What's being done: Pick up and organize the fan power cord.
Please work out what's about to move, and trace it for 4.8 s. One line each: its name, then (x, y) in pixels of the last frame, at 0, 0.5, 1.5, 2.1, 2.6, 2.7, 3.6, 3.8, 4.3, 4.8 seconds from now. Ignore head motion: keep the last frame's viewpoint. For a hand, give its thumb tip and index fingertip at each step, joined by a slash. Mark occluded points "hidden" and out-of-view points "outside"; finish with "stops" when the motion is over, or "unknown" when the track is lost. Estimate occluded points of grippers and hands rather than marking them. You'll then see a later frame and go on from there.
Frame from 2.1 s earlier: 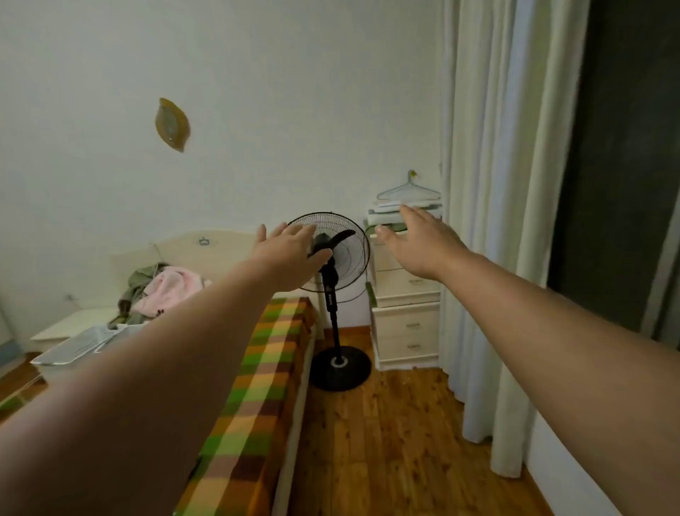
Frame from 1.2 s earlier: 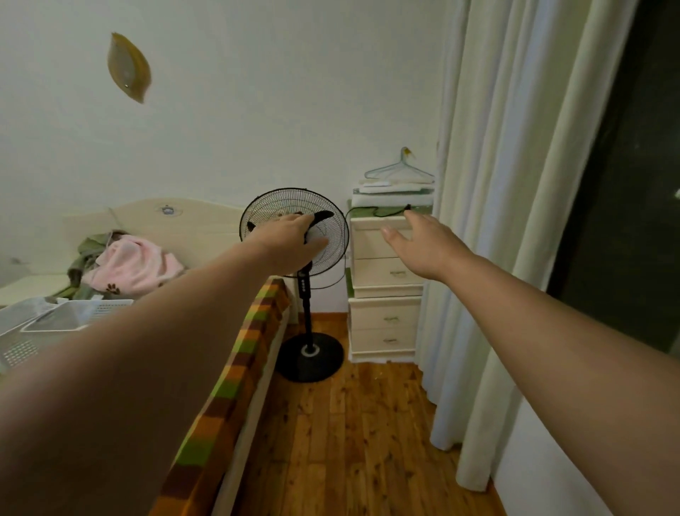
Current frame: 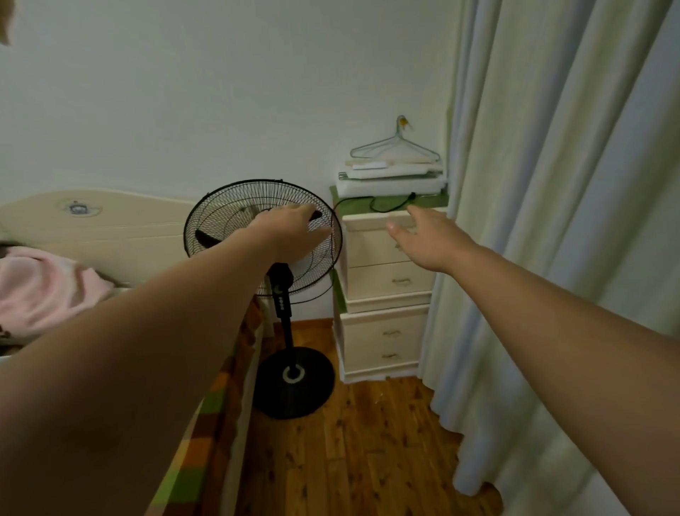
black power cord with plug: (380, 210) (380, 210) (380, 210) (380, 210) (380, 210) (380, 210) (380, 210) (380, 210) (389, 201) (383, 173)
left hand: (330, 227)/(314, 204) (374, 197)/(359, 180) (379, 175)/(372, 165) (383, 188)/(376, 183) (388, 206)/(380, 201) (387, 205)/(379, 200) (379, 200)/(378, 198) (372, 202)/(373, 197) (372, 200)/(372, 197) (383, 187)/(380, 187)
right hand: (388, 221)/(409, 206) (411, 194)/(424, 188) (393, 173)/(405, 171) (393, 184)/(400, 184) (390, 201)/(391, 199) (389, 199)/(389, 198) (397, 203)/(390, 200) (398, 204)/(390, 200) (392, 208)/(390, 204) (386, 186)/(383, 185)

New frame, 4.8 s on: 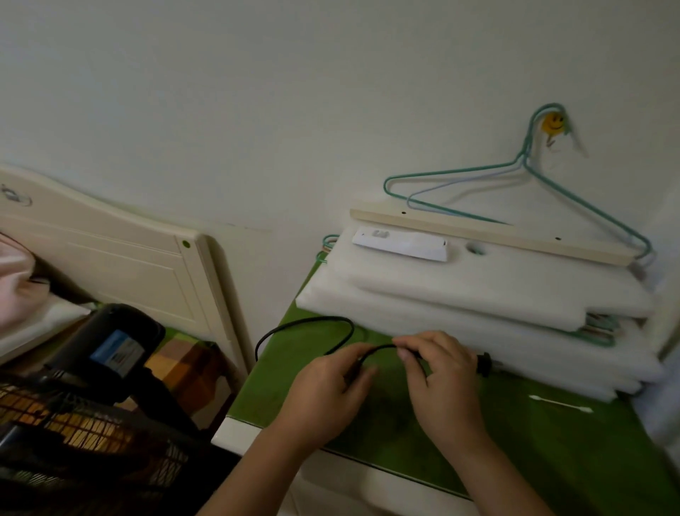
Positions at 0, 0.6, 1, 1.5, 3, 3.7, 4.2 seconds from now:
black power cord with plug: (372, 349) (357, 317) (342, 293) (293, 254) (339, 315) (272, 313) (260, 322)
left hand: (379, 365)/(381, 346) (346, 333)/(347, 322) (303, 308)/(308, 313) (260, 246)/(269, 275) (258, 286)/(277, 290) (240, 278)/(245, 270) (210, 280)/(215, 279)
right hand: (402, 350)/(395, 343) (398, 329)/(385, 330) (401, 313)/(392, 312) (282, 328)/(308, 290) (351, 280)/(342, 275) (287, 331)/(296, 299) (261, 287)/(248, 296)

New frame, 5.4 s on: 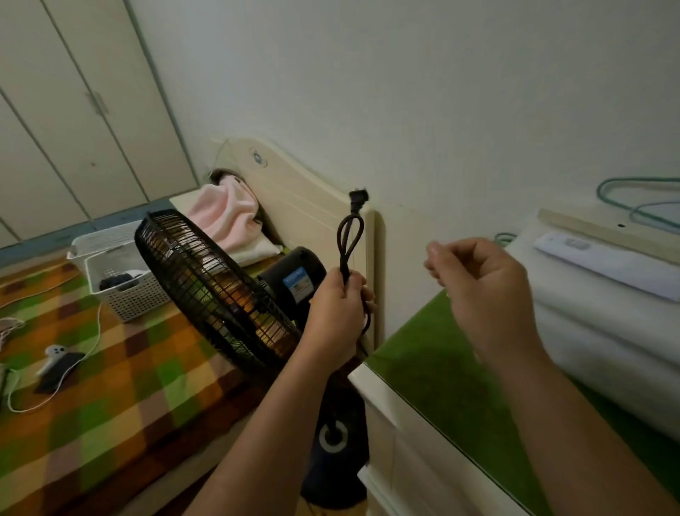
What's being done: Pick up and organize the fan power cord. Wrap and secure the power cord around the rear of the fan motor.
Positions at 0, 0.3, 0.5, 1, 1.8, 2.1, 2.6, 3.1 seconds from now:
black pedestal fan: (282, 325) (282, 325) (282, 325) (282, 325) (287, 319) (289, 324) (287, 333) (280, 342)
black power cord with plug: (346, 261) (353, 244) (350, 248) (323, 266) (329, 288) (317, 300) (315, 314) hidden
left hand: (355, 270)/(366, 279) (347, 271)/(353, 260) (327, 320)/(323, 321) (289, 248)/(284, 246) (299, 284)/(283, 265) (304, 289)/(281, 248) (291, 299)/(281, 260) (278, 305)/(268, 266)
right hand: (430, 243)/(431, 260) (311, 245)/(331, 252) (310, 234)/(299, 241) (316, 266)/(300, 272) (324, 299)/(324, 297) (308, 317)/(304, 304) (304, 326)/(305, 313) (289, 329)/(287, 316)

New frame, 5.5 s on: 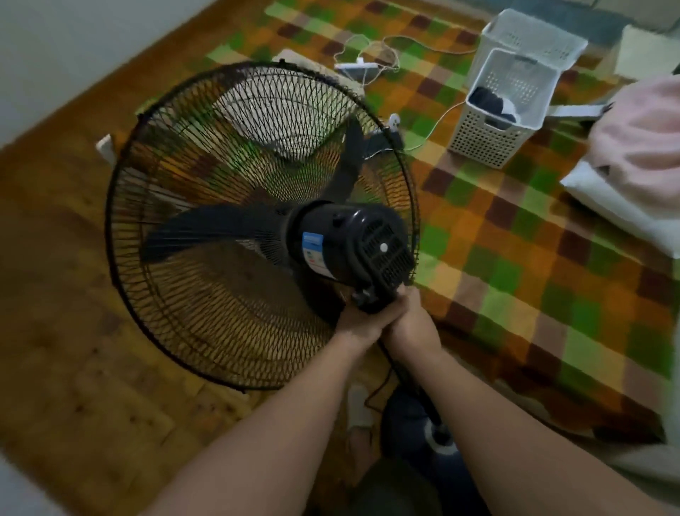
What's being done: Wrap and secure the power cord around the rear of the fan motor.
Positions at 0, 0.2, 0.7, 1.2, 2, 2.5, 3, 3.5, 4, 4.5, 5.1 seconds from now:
black pedestal fan: (345, 287) (341, 275) (324, 274) (317, 268) (303, 271) (284, 274) (266, 279) (244, 286) (202, 273) (107, 291) (1, 338)
black power cord with plug: (377, 356) (376, 348) (361, 298) (354, 292) (337, 288) (329, 294) (312, 297) (289, 297) (248, 286) (201, 330) (129, 414)
left hand: (412, 298)/(377, 284) (377, 277)/(346, 272) (351, 267)/(326, 269) (344, 258)/(323, 265) (331, 269)/(303, 267) (315, 269)/(289, 275) (301, 275)/(282, 284) (274, 280)/(254, 284) (228, 262)/(213, 271) (151, 297)/(128, 312) (42, 357)/(64, 371)
right hand: (384, 306)/(389, 288) (360, 308)/(361, 286) (363, 294)/(371, 289) (354, 281)/(357, 285) (347, 272)/(348, 285) (346, 336)/(352, 321) (330, 353)/(332, 329) (319, 348)/(324, 343) (294, 316)/(311, 331) (213, 303)/(257, 338) (88, 328)/(171, 345)

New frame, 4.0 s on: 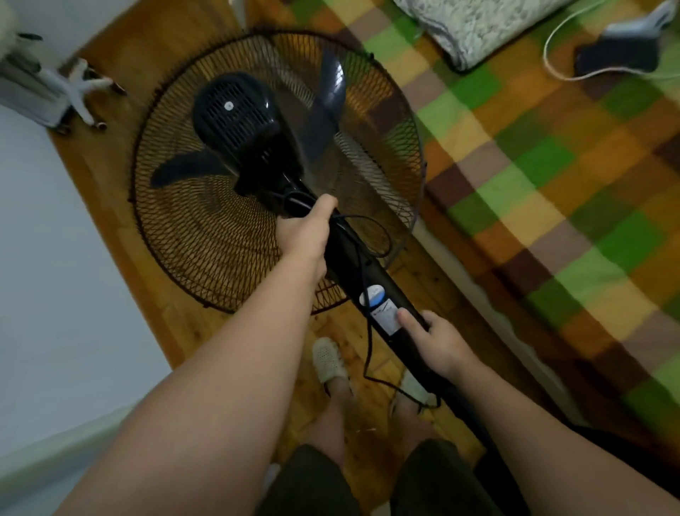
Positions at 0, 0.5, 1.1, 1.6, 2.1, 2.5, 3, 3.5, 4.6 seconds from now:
black pedestal fan: (300, 204) (185, 203) (81, 221) (18, 113) outside outside outside outside outside
black power cord with plug: (351, 239) (281, 288) (188, 350) (179, 250) (167, 117) (129, 82) (44, 79) outside outside
left hand: (335, 200)/(314, 205) (231, 228)/(207, 231) (114, 258)/(140, 272) (100, 130)/(160, 179) outside/(154, 59) outside/(116, 27) outside/(42, 29) outside outside
right hand: (399, 305)/(408, 316) (302, 272)/(344, 320) (152, 250)/(244, 288) (96, 135)/(179, 201) (128, 7)/(215, 85) outside/(163, 61) outside/(76, 54) outside/(36, 8) outside

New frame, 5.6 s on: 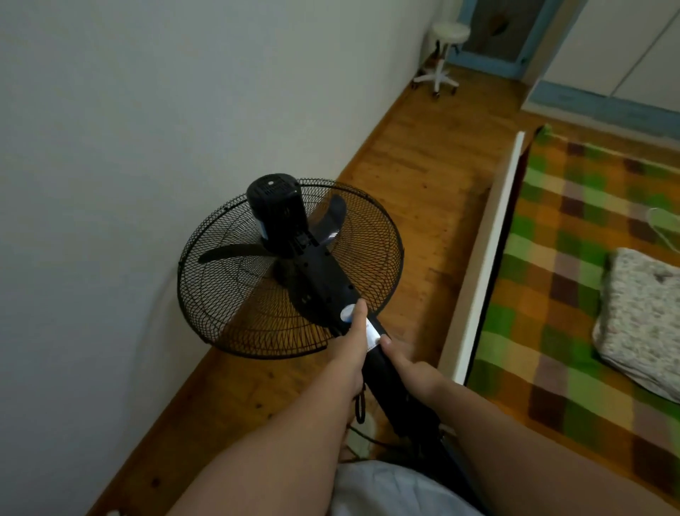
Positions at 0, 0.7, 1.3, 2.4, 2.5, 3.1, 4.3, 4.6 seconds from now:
black pedestal fan: (311, 261) (338, 156) (361, 124) (428, 69) (431, 59) (462, 41) (516, 0) (529, 3)
black power cord with plug: (360, 406) (335, 264) (336, 210) (402, 124) (402, 112) (432, 85) (486, 34) (497, 33)
left hand: (365, 297)/(360, 339) (365, 187)/(354, 229) (375, 149)/(364, 190) (440, 82)/(424, 119) (440, 71)/(424, 108) (470, 50)/(451, 84) (519, 9)/(502, 35) (531, 11)/(514, 37)
right hand: (384, 332)/(387, 353) (366, 213)/(368, 259) (366, 161)/(367, 216) (434, 88)/(427, 131) (434, 81)/(428, 121) (464, 57)/(461, 92) (517, 2)/(505, 45) (530, 3)/(517, 45)

